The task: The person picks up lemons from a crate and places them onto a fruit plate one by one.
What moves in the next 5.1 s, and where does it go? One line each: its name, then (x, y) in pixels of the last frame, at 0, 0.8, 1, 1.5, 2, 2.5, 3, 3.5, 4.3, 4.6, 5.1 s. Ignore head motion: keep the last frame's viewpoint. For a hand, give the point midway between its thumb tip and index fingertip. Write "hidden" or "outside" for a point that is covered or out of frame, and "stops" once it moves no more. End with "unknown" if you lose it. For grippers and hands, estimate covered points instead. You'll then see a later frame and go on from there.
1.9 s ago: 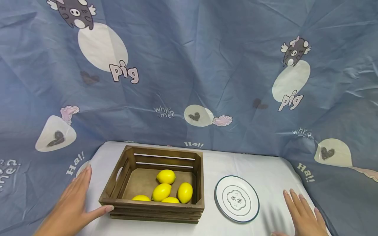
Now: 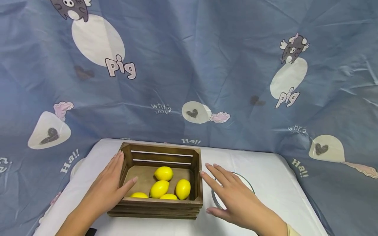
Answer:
left hand: (126, 165) (118, 161) (116, 161) (116, 160) (115, 160) (117, 160) stops
right hand: (201, 192) (174, 176) (170, 179) (169, 179) (177, 186) (176, 186) (173, 190) (177, 190) (180, 193) stops

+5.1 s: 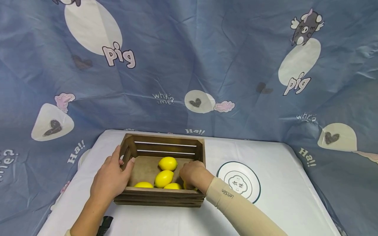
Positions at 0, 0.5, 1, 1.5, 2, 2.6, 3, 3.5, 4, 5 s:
yellow lemon: (188, 184) (187, 183) (184, 182) (180, 179) (177, 177) (174, 175) (178, 175) (181, 175) (190, 178) (214, 178)
right hand: (186, 182) (185, 182) (181, 181) (177, 178) (172, 176) (167, 174) (171, 176) (174, 176) (182, 179) (208, 178)

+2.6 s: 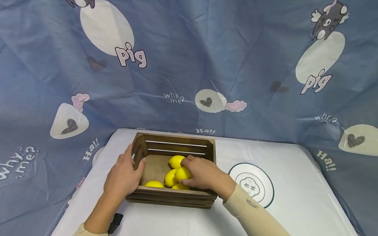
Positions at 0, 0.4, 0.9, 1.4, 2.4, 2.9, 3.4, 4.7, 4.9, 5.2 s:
yellow lemon: (184, 175) (188, 176) (191, 175) (199, 179) (225, 180) (234, 176) (242, 170) (236, 173) stops
right hand: (178, 174) (181, 176) (184, 176) (192, 180) (219, 180) (229, 176) (236, 169) (229, 172) stops

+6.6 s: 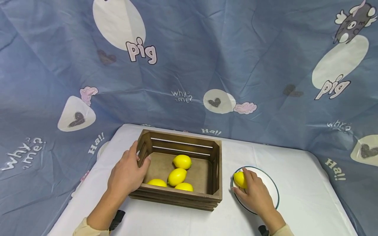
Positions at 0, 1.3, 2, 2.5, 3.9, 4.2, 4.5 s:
yellow lemon: (177, 177) (177, 177) (177, 177) (177, 177) (177, 177) (176, 176) (171, 169)
right hand: (234, 178) (226, 166) (198, 161) (186, 167) (189, 185) (187, 184) (186, 183)

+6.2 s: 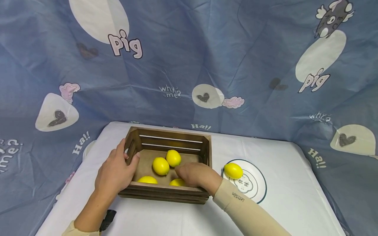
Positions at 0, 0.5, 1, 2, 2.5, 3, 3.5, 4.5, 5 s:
yellow lemon: (178, 184) (172, 183) (171, 183) (181, 183) (182, 184) stops
right hand: (178, 178) (177, 181) (173, 183) (176, 186) (177, 187) (180, 186) stops

